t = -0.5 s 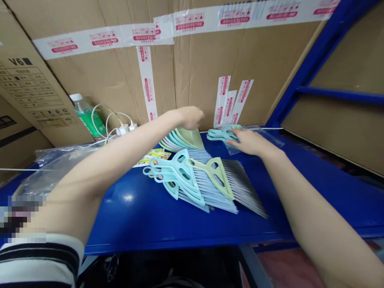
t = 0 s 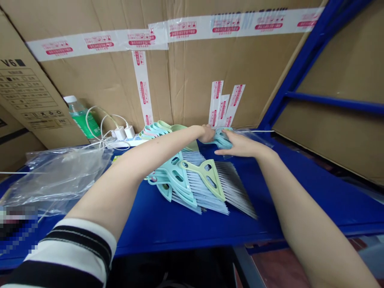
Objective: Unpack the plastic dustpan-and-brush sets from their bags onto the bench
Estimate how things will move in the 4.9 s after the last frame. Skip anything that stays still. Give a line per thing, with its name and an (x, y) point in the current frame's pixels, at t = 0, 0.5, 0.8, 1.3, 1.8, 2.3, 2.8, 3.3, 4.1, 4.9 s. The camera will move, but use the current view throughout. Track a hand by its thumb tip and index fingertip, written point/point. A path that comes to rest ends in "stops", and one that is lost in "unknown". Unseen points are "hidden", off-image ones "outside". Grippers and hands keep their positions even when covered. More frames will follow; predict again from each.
light blue dustpan: (223, 136) (203, 133) (181, 149) (145, 163) (78, 129) (107, 147) (131, 156) (136, 153) (178, 144) (167, 151)
light blue hand brush: (224, 134) (202, 128) (180, 146) (146, 159) (81, 128) (112, 144) (139, 152) (144, 148) (181, 138) (172, 147)
clear plastic bag: (252, 138) (216, 134) (188, 149) (140, 168) (87, 129) (116, 149) (128, 161) (137, 153) (46, 168) (46, 168)
yellow paper label: hidden (214, 128) (193, 144) (173, 153) (144, 147) (140, 159) stops

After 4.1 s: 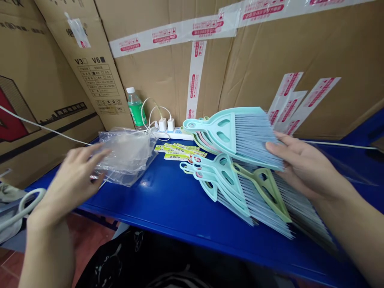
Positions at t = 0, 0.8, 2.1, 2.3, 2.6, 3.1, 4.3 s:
light blue dustpan: (240, 140) (226, 145) (238, 116) (234, 122) (237, 129) (235, 132) (231, 122)
light blue hand brush: (237, 134) (224, 142) (321, 160) (306, 193) (313, 214) stops
light blue dustpan: (304, 155) (304, 155) (304, 155) (304, 155) (304, 155) (290, 145) (284, 149)
light blue hand brush: (297, 150) (297, 150) (297, 150) (297, 150) (297, 150) (289, 143) (281, 147)
clear plastic bag: (348, 166) (348, 166) (348, 166) (348, 166) (348, 166) (317, 148) (301, 151)
yellow paper label: (309, 153) (309, 153) (309, 153) (309, 153) (309, 153) (300, 142) (291, 147)
left hand: (104, 168)/(118, 150) (176, 165)/(179, 131) (218, 119)/(213, 104) (220, 124)/(214, 111) (226, 125)/(225, 119) (225, 123)/(229, 117) (258, 154)/(260, 139)
right hand: (255, 144)/(253, 134) (245, 153)/(238, 138) (324, 168)/(313, 173) (306, 197)/(302, 201) (317, 158)/(313, 170) (287, 160)/(275, 151) (292, 146)/(279, 146)

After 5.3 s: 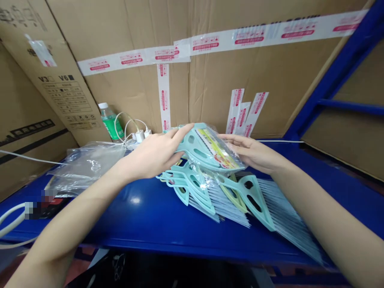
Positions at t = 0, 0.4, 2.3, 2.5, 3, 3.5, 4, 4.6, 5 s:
light blue dustpan: (207, 150) (171, 158) (180, 141) (180, 148) (171, 154) (150, 156) (151, 142) (152, 137) (214, 131)
light blue hand brush: (204, 146) (170, 155) (175, 136) (173, 145) (163, 152) (151, 157) (153, 161) (252, 140) (266, 152)
clear plastic bag: (213, 154) (174, 166) (102, 134) (97, 142) (84, 164) stops
yellow paper label: (216, 147) (195, 151) (153, 166) stops
left hand: (182, 151)/(191, 125) (143, 164)/(149, 138) (71, 153)/(88, 151) unknown
right hand: (220, 145)/(211, 139) (193, 155)/(190, 140) (194, 133)/(203, 136) (191, 141)/(207, 142) (182, 147)/(196, 147) (161, 164)/(160, 158) (154, 178)/(155, 177) (258, 152)/(255, 165) (263, 163)/(261, 172)

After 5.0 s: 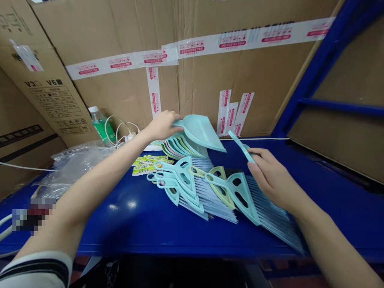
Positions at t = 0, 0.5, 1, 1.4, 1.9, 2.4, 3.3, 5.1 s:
light blue dustpan: (201, 132) (204, 146) (200, 144) (199, 144) (192, 147) stops
light blue hand brush: (245, 150) (243, 153) (254, 180) (248, 195) (236, 183) (234, 185) (226, 181) hidden
stack of light blue brushes: (185, 186) (185, 186) (185, 186) (185, 186) (185, 186) (186, 187) (192, 186) (196, 188)
left hand: (181, 129)/(181, 122) (188, 137)/(195, 136) (184, 136)/(189, 139) (179, 131)/(189, 133) (147, 156)/(156, 155) (155, 182)/(161, 176) (162, 182)/(169, 176) (180, 188)/(174, 157)
right hand: (246, 161)/(246, 170) (242, 163)/(241, 170) (248, 192)/(249, 194) (235, 210)/(237, 194) (231, 201)/(226, 180) (219, 166)/(226, 171) (215, 178)/(211, 166) unknown

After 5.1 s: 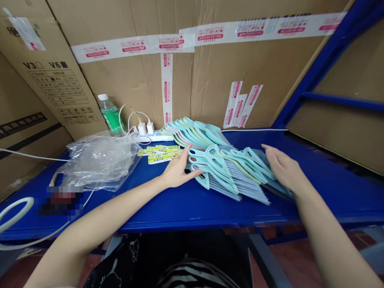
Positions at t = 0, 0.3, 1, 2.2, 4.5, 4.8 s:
light blue dustpan: (215, 134) (215, 134) (215, 134) (215, 134) (222, 140) (227, 139)
light blue hand brush: hidden (257, 166) (255, 165) (261, 158) (246, 168) (246, 168)
clear plastic bag: (99, 161) (99, 161) (99, 161) (99, 161) (108, 165) (103, 171)
light green hand brush: hidden (242, 170) (242, 169) (247, 164) (240, 173) (240, 173)
left hand: (203, 172)/(193, 145) (203, 170)/(193, 145) (200, 163)/(193, 140) (234, 151)/(235, 145) (114, 155)/(109, 150) (123, 163)/(118, 155)

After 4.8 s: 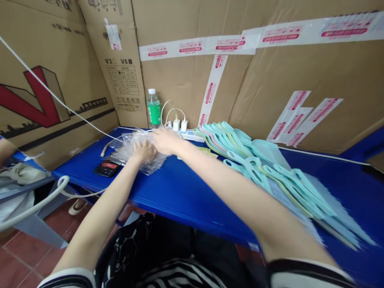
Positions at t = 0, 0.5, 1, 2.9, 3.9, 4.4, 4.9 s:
light blue hand brush: (309, 192) (309, 192) (309, 192) hidden (323, 188) stops
left hand: (156, 150)/(153, 141) (156, 156)/(155, 143) (155, 155)/(155, 142) (222, 172)/(223, 168) (215, 164)/(223, 150) (195, 161)/(190, 166) (184, 155)/(188, 153)
right hand: (154, 143)/(149, 138) (144, 143)/(144, 141) (147, 142)/(148, 138) unknown

